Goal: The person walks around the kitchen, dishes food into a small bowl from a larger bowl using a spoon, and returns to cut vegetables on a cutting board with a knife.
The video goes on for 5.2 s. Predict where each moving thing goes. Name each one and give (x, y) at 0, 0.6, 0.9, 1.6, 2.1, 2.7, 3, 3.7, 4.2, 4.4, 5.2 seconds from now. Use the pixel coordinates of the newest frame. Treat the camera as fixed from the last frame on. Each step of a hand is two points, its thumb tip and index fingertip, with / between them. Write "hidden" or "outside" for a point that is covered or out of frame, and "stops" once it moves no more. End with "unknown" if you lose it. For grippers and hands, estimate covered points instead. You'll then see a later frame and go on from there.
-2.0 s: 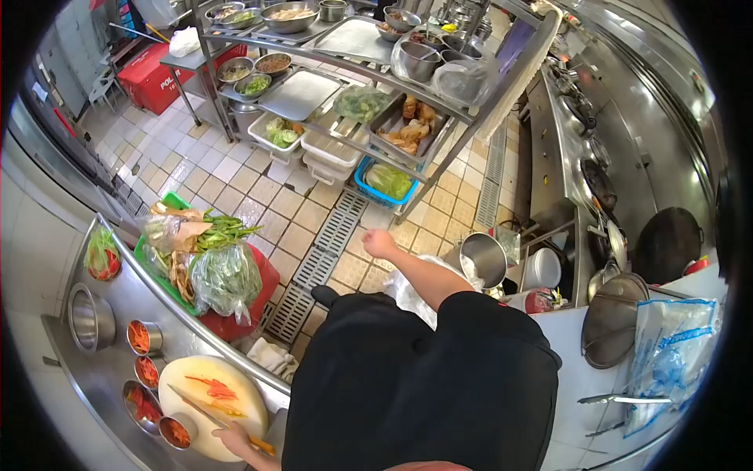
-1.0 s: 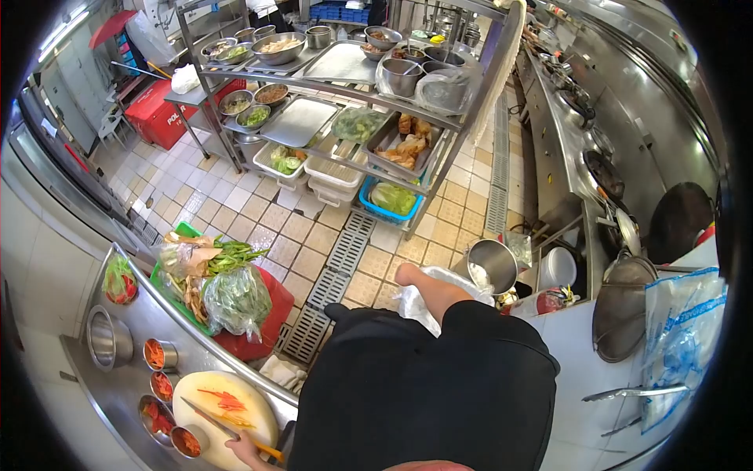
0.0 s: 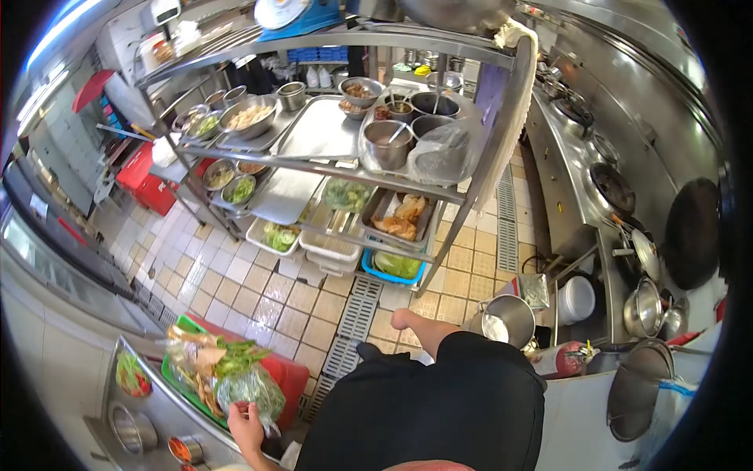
left hand: (252, 405)/(247, 407) (276, 305)/(277, 304) (236, 286)/(243, 284) (171, 246)/(176, 246) (164, 305)/(168, 307) (115, 249)/(115, 250) (120, 207)/(121, 206) (143, 167)/(142, 169) (177, 119)/(179, 120) (182, 127)/(184, 128) (233, 97)/(233, 97)
right hand: (396, 323)/(397, 324) (405, 290)/(411, 292) (367, 273)/(373, 275) (252, 233)/(256, 234) (175, 209)/(178, 211) (137, 181)/(139, 183) (141, 161)/(142, 163) (162, 139)/(163, 141) (182, 118)/(182, 120) (196, 104)/(196, 106) (229, 125)/(225, 127)

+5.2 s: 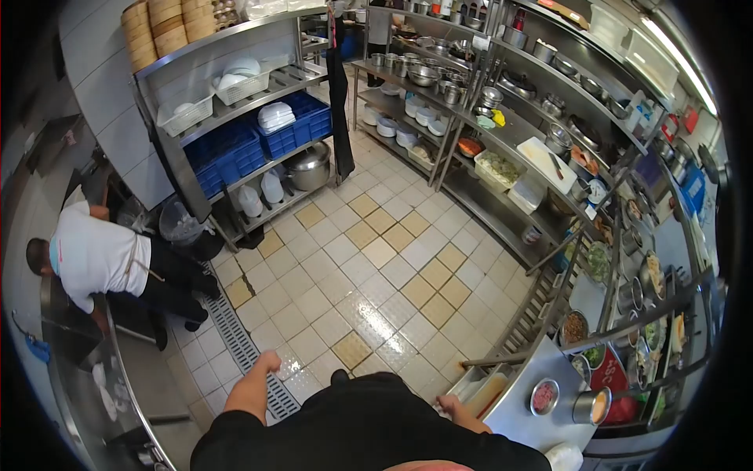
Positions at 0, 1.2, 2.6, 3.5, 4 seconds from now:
left hand: (276, 369)/(273, 368) (325, 228)/(326, 229) (372, 118)/(373, 123) stops
right hand: (437, 397)/(436, 405) (441, 199)/(438, 210) (421, 122)/(426, 128) (424, 125)/(427, 130) (414, 129)/(415, 133)

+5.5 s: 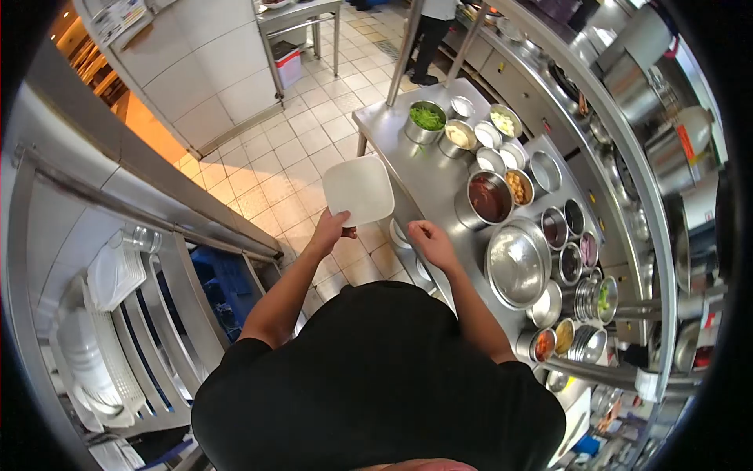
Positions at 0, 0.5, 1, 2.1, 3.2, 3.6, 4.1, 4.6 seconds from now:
white square bowl: (358, 191) (400, 225) (389, 220) (380, 226) (380, 236) (368, 226) (335, 197) (294, 126)
left hand: (348, 212)/(349, 210) (384, 240)/(386, 236) (377, 238)/(379, 234) (368, 245)/(370, 239) (368, 253)/(370, 248) (355, 244)/(357, 240) (324, 216)/(328, 214) (287, 140)/(290, 142)
right hand: (412, 228)/(408, 230) (419, 251)/(422, 261) (429, 261)/(435, 266) (425, 261)/(435, 263) (437, 268)/(440, 271) (424, 256)/(426, 257) (381, 211)/(384, 213) (335, 120)/(340, 134)

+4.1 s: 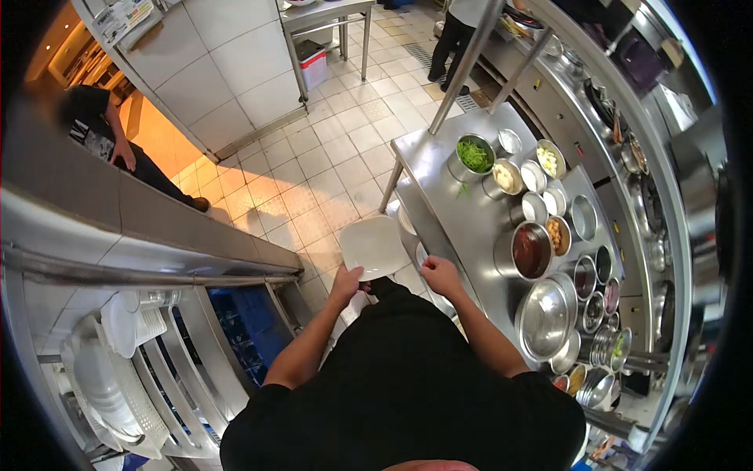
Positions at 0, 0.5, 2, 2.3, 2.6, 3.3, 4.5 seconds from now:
white square bowl: (373, 246) (327, 158) (306, 91) (301, 71) (257, 80) (228, 154) (127, 220)
left hand: (361, 267)/(364, 263) (319, 176)/(322, 177) (297, 96)/(301, 100) (291, 77)/(295, 81) (256, 85)/(261, 87) (238, 153)/(241, 148) (131, 218)/(133, 215)
right hand: (423, 269)/(426, 269) (376, 155)/(379, 170) (400, 101)/(405, 108) (405, 134)/(403, 136) (399, 90)/(401, 93) (264, 74)/(268, 76) (116, 149)/(122, 148)

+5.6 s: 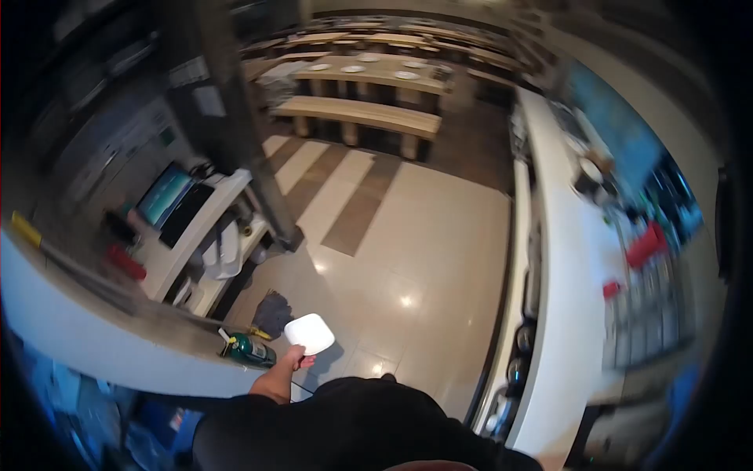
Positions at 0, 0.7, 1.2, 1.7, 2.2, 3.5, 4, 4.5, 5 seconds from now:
white square bowl: (309, 334) (357, 231) (398, 183) (468, 141) (520, 122) (543, 117) (528, 120) (496, 135) (428, 157)
metal spoon: hidden hidden hidden hidden hidden hidden (576, 101) (521, 155) (488, 192)
left hand: (305, 348)/(311, 349) (355, 237)/(359, 238) (399, 190)/(403, 191) (461, 139)/(463, 145) (519, 113)/(515, 120) (573, 119)/(574, 120) (571, 103)/(572, 105) (519, 150)/(518, 151) (485, 191)/(483, 192)
right hand: (444, 429)/(443, 428) (475, 266)/(474, 270) (495, 200)/(495, 205) (478, 139)/(475, 147) (527, 126)/(524, 130) (544, 115)/(540, 119) (527, 118)/(525, 123) (488, 130)/(490, 139) (419, 145)/(417, 156)

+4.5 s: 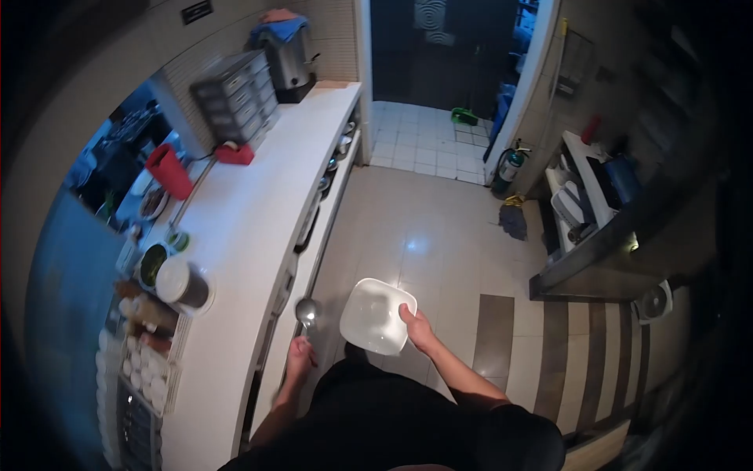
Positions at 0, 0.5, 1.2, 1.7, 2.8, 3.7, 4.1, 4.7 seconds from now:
white square bowl: (378, 316) (488, 225) (500, 129) (466, 85) (403, 44) (379, 32) (378, 38) (399, 56)
metal spoon: (307, 327) (408, 187) (396, 192) (410, 113) (385, 86) (368, 72) (363, 55) (369, 67)
left hand: (306, 342)/(308, 342) (413, 182)/(412, 193) (401, 185)/(400, 190) (414, 113)/(411, 118) (385, 84)/(386, 87) (370, 71)/(373, 74) (364, 53)/(364, 56) (369, 64)/(372, 69)
right hand: (402, 304)/(391, 306) (507, 224)/(499, 227) (513, 127)/(509, 132) (475, 80)/(472, 87) (407, 39)/(407, 44) (382, 28)/(380, 32) (381, 35)/(379, 38) (398, 55)/(398, 57)

